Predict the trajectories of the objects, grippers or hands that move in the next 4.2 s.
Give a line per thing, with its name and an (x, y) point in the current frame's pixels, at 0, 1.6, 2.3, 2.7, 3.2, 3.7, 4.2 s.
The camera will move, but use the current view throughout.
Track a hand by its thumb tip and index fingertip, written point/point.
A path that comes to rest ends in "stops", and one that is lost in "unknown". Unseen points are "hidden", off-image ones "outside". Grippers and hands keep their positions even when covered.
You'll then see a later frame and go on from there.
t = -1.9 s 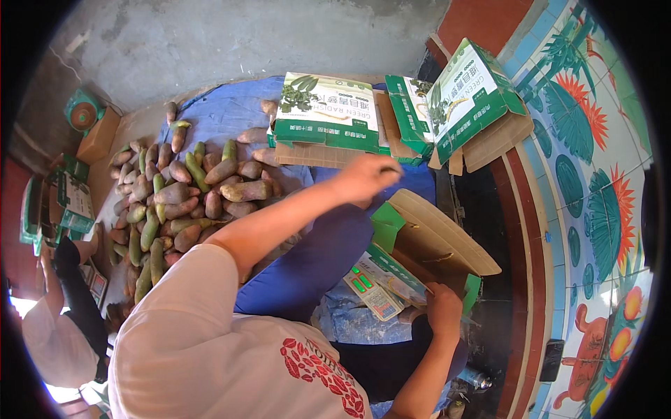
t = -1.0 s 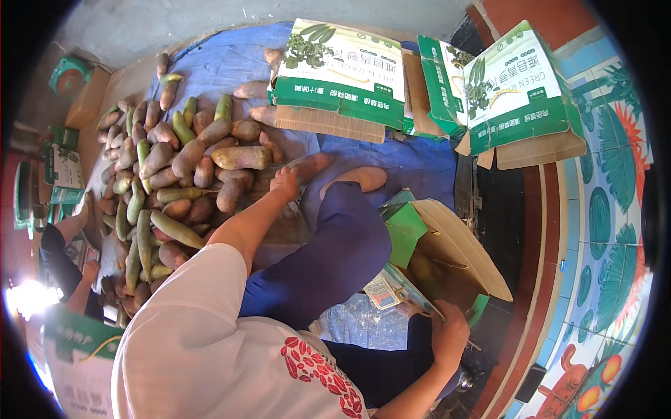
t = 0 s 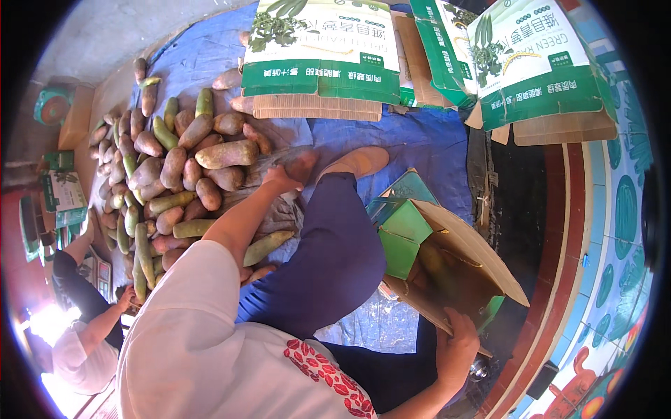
open green cardboard box: (446, 267) (452, 288) (462, 275) (461, 269) (456, 271) (454, 266) (454, 263)
large purple-brown radish: (299, 168) (470, 275) hidden hidden (442, 265) stops
left hand: (298, 188)/(280, 169) (458, 296)/(476, 233) (417, 284)/(442, 249) (423, 265)/(440, 243) (449, 242)/(456, 217) (270, 229)/(278, 215) (282, 249)/(293, 241)
right hand: (442, 333)/(451, 311) (432, 309)/(442, 300) (428, 307)/(434, 296) (432, 303)/(436, 294) (435, 302)/(437, 296) (437, 308)/(441, 300) (441, 310)/(449, 302)

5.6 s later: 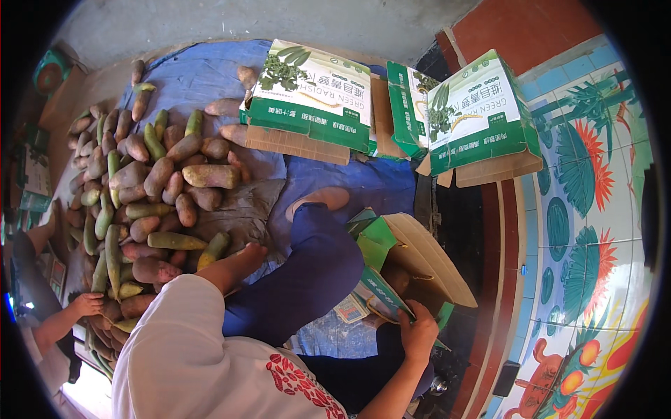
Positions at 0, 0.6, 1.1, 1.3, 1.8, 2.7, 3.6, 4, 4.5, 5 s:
open green cardboard box: (407, 275) (408, 278) (406, 280) (408, 282) (415, 287) (406, 280) (404, 272) (404, 271) (405, 276) (407, 276)
pale green radish: hidden (213, 269) (233, 213) (287, 168) (408, 276) hidden hidden hidden hidden hidden
green radish with yellow tip: (214, 251) (214, 251) (214, 251) (214, 251) (214, 251) (214, 251) hidden hidden (213, 261) (279, 173)
left hand: (257, 265)/(259, 258) (221, 262)/(223, 254) (227, 230)/(211, 208) (273, 197)/(253, 170) (387, 280)/(401, 255) (243, 191)/(240, 179) (225, 258)/(233, 241) (221, 255)/(224, 247) (217, 251)/(215, 231) (266, 178)/(244, 157)
right hand: (403, 313)/(411, 303) (395, 313)/(404, 305) (388, 310)/(396, 304) (389, 311)/(397, 306) (390, 309)/(397, 301) (394, 313)/(401, 302) (401, 312)/(410, 301) (400, 312)/(408, 301) (394, 315)/(401, 305) (389, 313)/(397, 303)

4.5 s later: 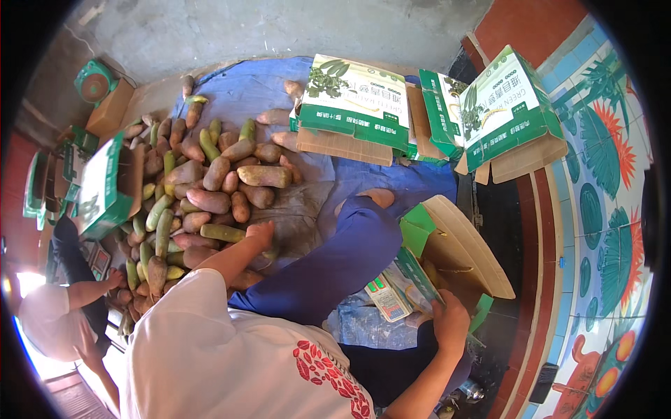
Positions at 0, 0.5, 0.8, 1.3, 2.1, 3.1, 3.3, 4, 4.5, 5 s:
green radish with yellow tip: (263, 255) (330, 164) (421, 202) hidden hidden hidden hidden (426, 266) (426, 266) hidden
long green radish: (222, 233) (222, 233) (222, 233) (222, 233) (222, 233) (222, 233) (228, 236) (272, 220) (442, 218) (447, 284)
left hand: (268, 246)/(267, 227) (320, 167)/(299, 151) (410, 201)/(400, 175) (445, 267)/(455, 256) (274, 204)/(270, 196) (214, 236)/(214, 228) (215, 238)/(214, 229) (257, 226)/(246, 214) (378, 198)/(377, 169) (443, 261)/(452, 243)

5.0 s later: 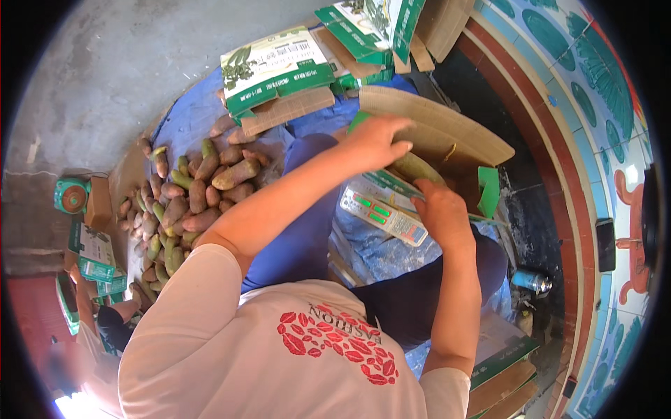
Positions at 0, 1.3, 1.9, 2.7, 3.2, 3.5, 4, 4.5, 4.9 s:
open green cardboard box: (430, 162) (411, 159) (415, 155) (423, 163) (424, 152) (428, 153) (420, 149) stops
plump purple radish with pink end: (211, 264) (211, 264) (213, 254) (307, 87) hidden hidden hidden hidden hidden
left hand: (406, 151)/(407, 130) (245, 267)/(243, 252) (237, 256)/(228, 250) (301, 97)/(288, 76) (431, 181)/(442, 163) (415, 164)/(421, 145) (264, 180)/(257, 170) (265, 268)/(265, 259) (273, 280)/(287, 271)
right hand: (416, 203)/(422, 190) (426, 198)/(427, 183) (426, 200)/(429, 185) (413, 212)/(417, 196) (417, 212)/(420, 197) (426, 202)/(425, 191) stops

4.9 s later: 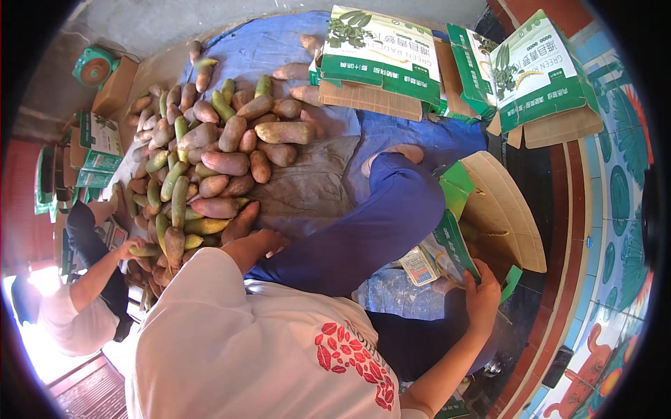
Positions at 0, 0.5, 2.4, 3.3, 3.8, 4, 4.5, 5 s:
stubby brown radish: (270, 243) (275, 243) (294, 186) (291, 216) stops
left hand: (270, 252)/(287, 249) (264, 256)/(271, 234) (274, 206)/(266, 184) (234, 220)/(231, 200) (250, 213)/(235, 201) (246, 218)/(230, 201) (253, 207)/(233, 199) (252, 210)/(236, 200)
right hand: (470, 273)/(476, 261) (468, 275)/(478, 262) (526, 311)/(529, 305) unknown

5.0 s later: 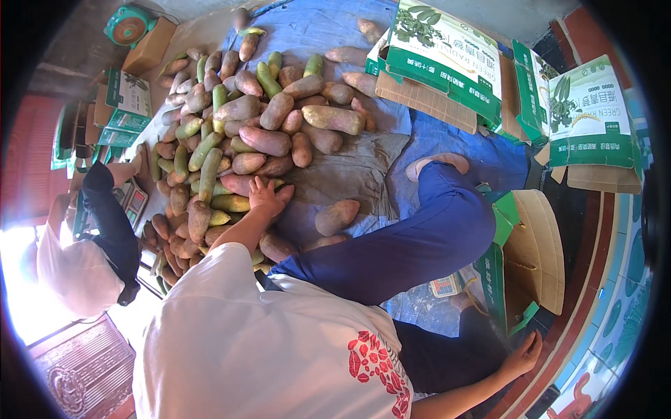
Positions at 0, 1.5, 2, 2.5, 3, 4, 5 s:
dark brown radish: (275, 166) (275, 166) (274, 165) (297, 156) (398, 111) hidden hidden
left hand: (286, 194)/(270, 180) (258, 164)/(259, 159) (254, 168)/(256, 161) (287, 161)/(282, 150) (376, 94)/(376, 85) (436, 160)/(431, 127) (324, 214)/(322, 192)

